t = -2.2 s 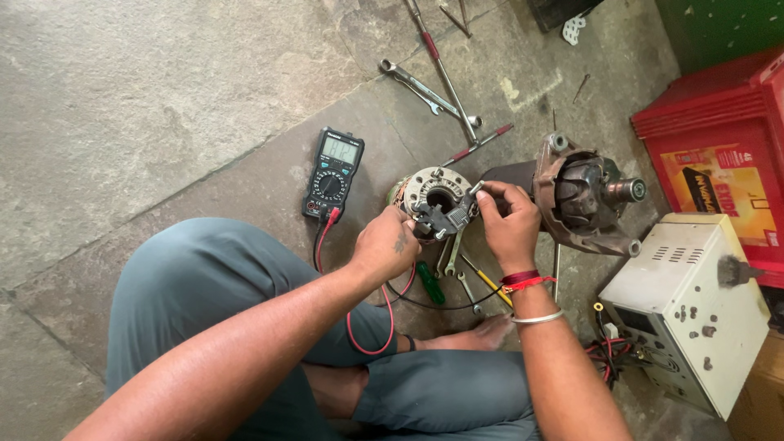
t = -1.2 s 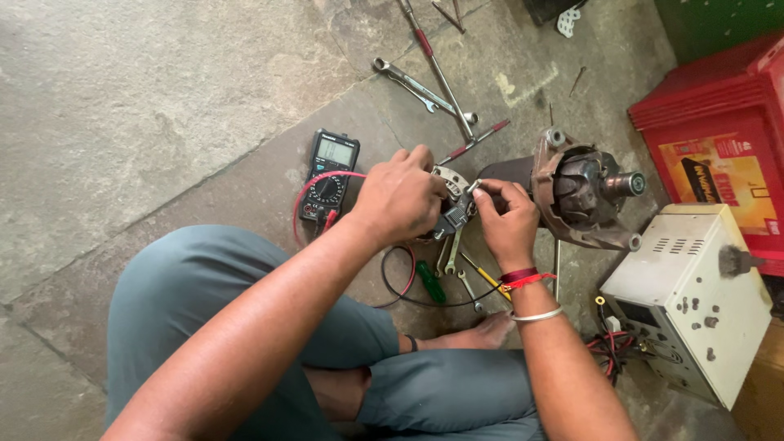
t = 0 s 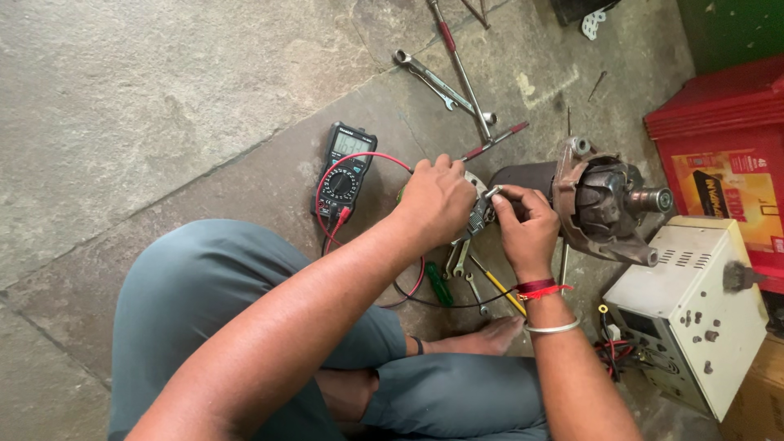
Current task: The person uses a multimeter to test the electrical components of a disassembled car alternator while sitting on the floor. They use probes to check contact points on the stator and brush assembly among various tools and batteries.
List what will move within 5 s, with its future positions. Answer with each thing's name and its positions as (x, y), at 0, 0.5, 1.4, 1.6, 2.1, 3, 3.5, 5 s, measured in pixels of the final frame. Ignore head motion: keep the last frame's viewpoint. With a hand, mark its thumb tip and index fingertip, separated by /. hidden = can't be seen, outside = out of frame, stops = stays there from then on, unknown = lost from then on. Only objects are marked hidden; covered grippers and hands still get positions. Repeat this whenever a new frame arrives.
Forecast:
red multimeter probe: (420, 178) (420, 177) (422, 180) (423, 180) (424, 174) (420, 169) (423, 157) (424, 156)
left hand: (461, 204)/(457, 205) (459, 204)/(456, 204) (458, 206)/(452, 203) (460, 207)/(453, 204) (461, 204)/(453, 196) stops

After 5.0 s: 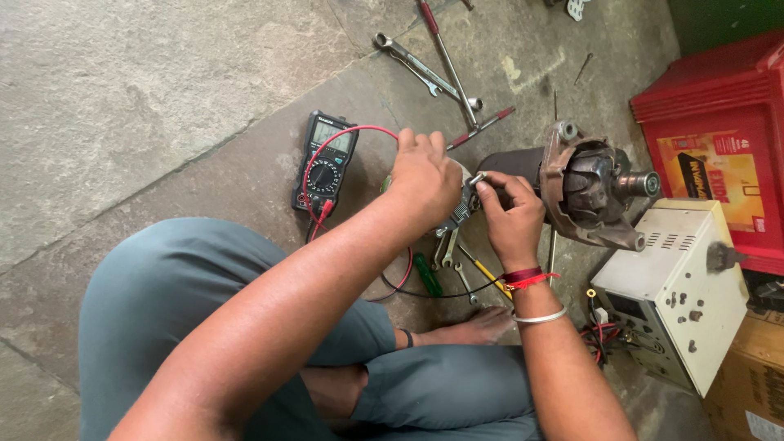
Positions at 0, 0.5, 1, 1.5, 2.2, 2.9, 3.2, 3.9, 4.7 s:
red multimeter probe: (405, 143) (395, 166) (383, 192) (392, 207) (343, 154) (362, 151) (361, 149) (373, 153) (427, 149)
black multimeter probe: (500, 192) (490, 191) (498, 208) (484, 193) (475, 191) (467, 202) (471, 199) (461, 187) (461, 191)
copper-wound stator with green band: (387, 187) (387, 187) (387, 187) (390, 189) (388, 190) (382, 178) (384, 183) (391, 187) (403, 190)
rectifier plate with brush assembly: (459, 198) (459, 198) (459, 198) (446, 206) (438, 189) (428, 185) (428, 184) (426, 184) (436, 188)
left hand: (446, 181)/(438, 179) (446, 136)/(399, 125) (399, 241)/(380, 147) (404, 228)/(396, 173) (358, 170)/(365, 164) (382, 146)/(381, 174) (379, 142)/(375, 174) (385, 153)/(374, 175) (429, 171)/(428, 146)
right hand: (481, 184)/(485, 175) (470, 190)/(472, 182) (491, 223)/(487, 202) (452, 227)/(480, 172) (462, 205)/(473, 166) (448, 200)/(443, 206) (453, 199)/(445, 199) (450, 190)/(437, 195) (443, 188)/(448, 187)

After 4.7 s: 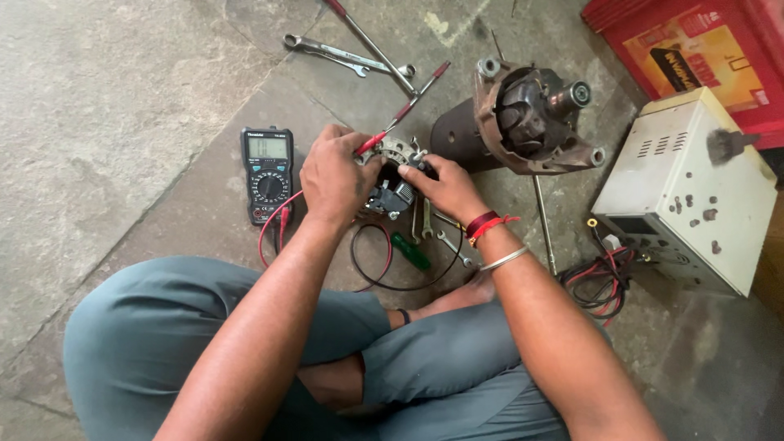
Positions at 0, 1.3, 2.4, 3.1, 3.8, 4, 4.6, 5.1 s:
red multimeter probe: (370, 143) (330, 123) (338, 148) (330, 92) (329, 164) (310, 156) (309, 147) (328, 153)
black multimeter probe: (425, 168) (456, 146) hidden hidden hidden hidden (476, 145) (509, 147)
copper-wound stator with green band: (374, 186) (354, 189) (365, 195) (400, 160) (374, 194) (359, 182) (352, 175) (367, 189)
rectifier plate with brush assembly: (392, 175) (385, 174) (388, 178) (473, 172) (427, 192) (412, 177) (424, 170) (440, 175)
left hand: (380, 162)/(370, 140) (338, 136)/(329, 127) (347, 153)/(333, 163) (382, 115)/(390, 141) (353, 151)/(392, 169) (334, 136)/(377, 156) (360, 141)/(374, 143) (376, 153)/(389, 162)
right hand: (405, 171)/(414, 169) (434, 142)/(439, 137) (403, 174)/(405, 193) (455, 151)/(425, 135) (423, 186)/(405, 158) (412, 181)/(398, 159) (455, 148)/(447, 154) (470, 147)/(467, 157)

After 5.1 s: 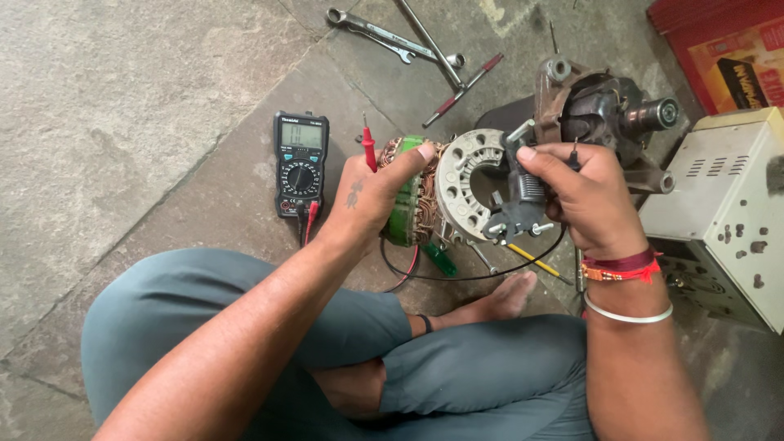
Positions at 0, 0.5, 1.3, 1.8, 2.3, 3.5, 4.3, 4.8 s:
red multimeter probe: (369, 147) (355, 150) (361, 156) (365, 156) (341, 154) (334, 164) (318, 145) (309, 133)
black multimeter probe: (573, 160) (568, 172) (492, 183) (510, 183) (519, 184) (566, 169) (502, 187) (480, 179)
copper-wound stator with green band: (407, 191) (399, 193) (395, 180) (402, 186) (391, 197) (390, 223) (435, 195) (445, 188)
rectifier plate with brush assembly: (490, 184) (469, 185) (452, 181) (468, 186) (453, 179) (445, 170) (396, 141) (388, 180)
left hand: (423, 153)/(435, 162) (408, 148)/(419, 160) (412, 157)/(415, 163) (416, 158)/(423, 167) (385, 145)/(402, 161) (381, 156)/(410, 167) (369, 169)/(393, 174) (336, 125)/(346, 136)
right hand: (528, 155)/(520, 163) (524, 167)/(527, 144) (443, 190)/(451, 174) (465, 191)/(466, 178) (468, 219)/(468, 162) (495, 209)/(542, 121) (476, 198)/(475, 215) (470, 182)/(496, 190)

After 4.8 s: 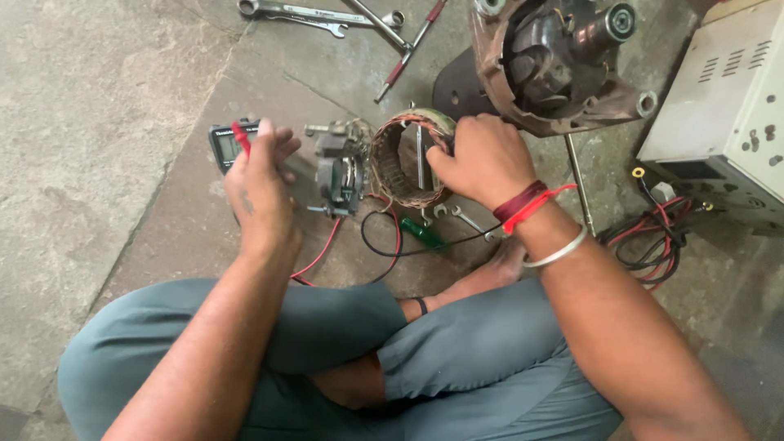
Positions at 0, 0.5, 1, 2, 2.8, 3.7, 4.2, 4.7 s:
red multimeter probe: (241, 137) (301, 134) (323, 156) (323, 159) (326, 158) (320, 133) (317, 108) (344, 125)
black multimeter probe: (446, 142) hidden hidden hidden (462, 166) (452, 125) (502, 88) (450, 116)
copper-wound stator with green band: (413, 159) (416, 126) (389, 111) (362, 93) (388, 87) stops
rectifier plate with brush assembly: (342, 167) (361, 176) (360, 184) (352, 175) (359, 168) (389, 150) stops
left hand: (264, 123)/(288, 130) (345, 166)/(325, 138) (352, 185)/(325, 179) (351, 177)/(326, 190) (364, 181)/(325, 185) (318, 142)/(317, 115) (326, 121)/(341, 90) (356, 139)/(353, 127)
right hand: (434, 148)/(468, 149) (423, 139)/(464, 114) (407, 118)/(416, 82) (377, 87)/(370, 51) (465, 181)/(452, 146) (432, 139)/(430, 131) (481, 101)/(462, 73) (429, 110)/(419, 105)

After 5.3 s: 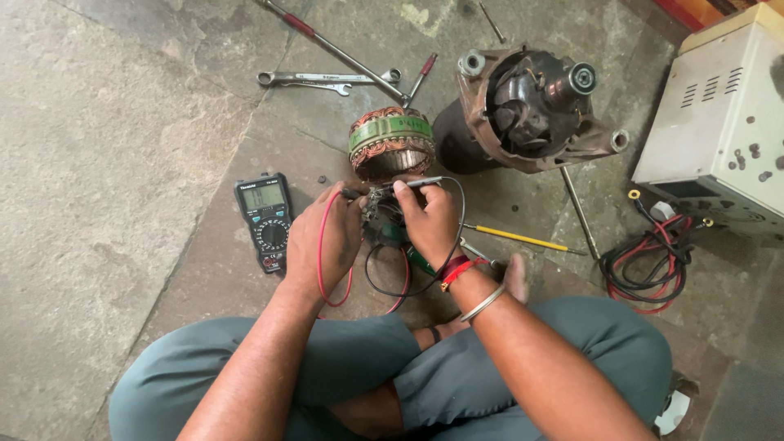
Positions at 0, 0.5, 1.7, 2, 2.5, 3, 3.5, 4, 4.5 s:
red multimeter probe: (352, 192) (350, 194) (352, 196) (353, 198) (386, 186) stops
black multimeter probe: (414, 184) (413, 186) (408, 189) (412, 189) (452, 178) (443, 176) (438, 176) (434, 177) (430, 179)
left hand: (359, 204)/(346, 198) (358, 204)/(350, 197) (357, 206)/(351, 194) (360, 206)/(351, 191) (389, 195)/(391, 186) stops
right hand: (398, 185)/(398, 184) (394, 187)/(396, 188) (389, 192)/(391, 187) (393, 193)/(395, 190) (431, 185)/(431, 184) (425, 186)/(427, 190) (422, 187)/(428, 189) (420, 187)/(426, 187) (416, 191)/(422, 192)

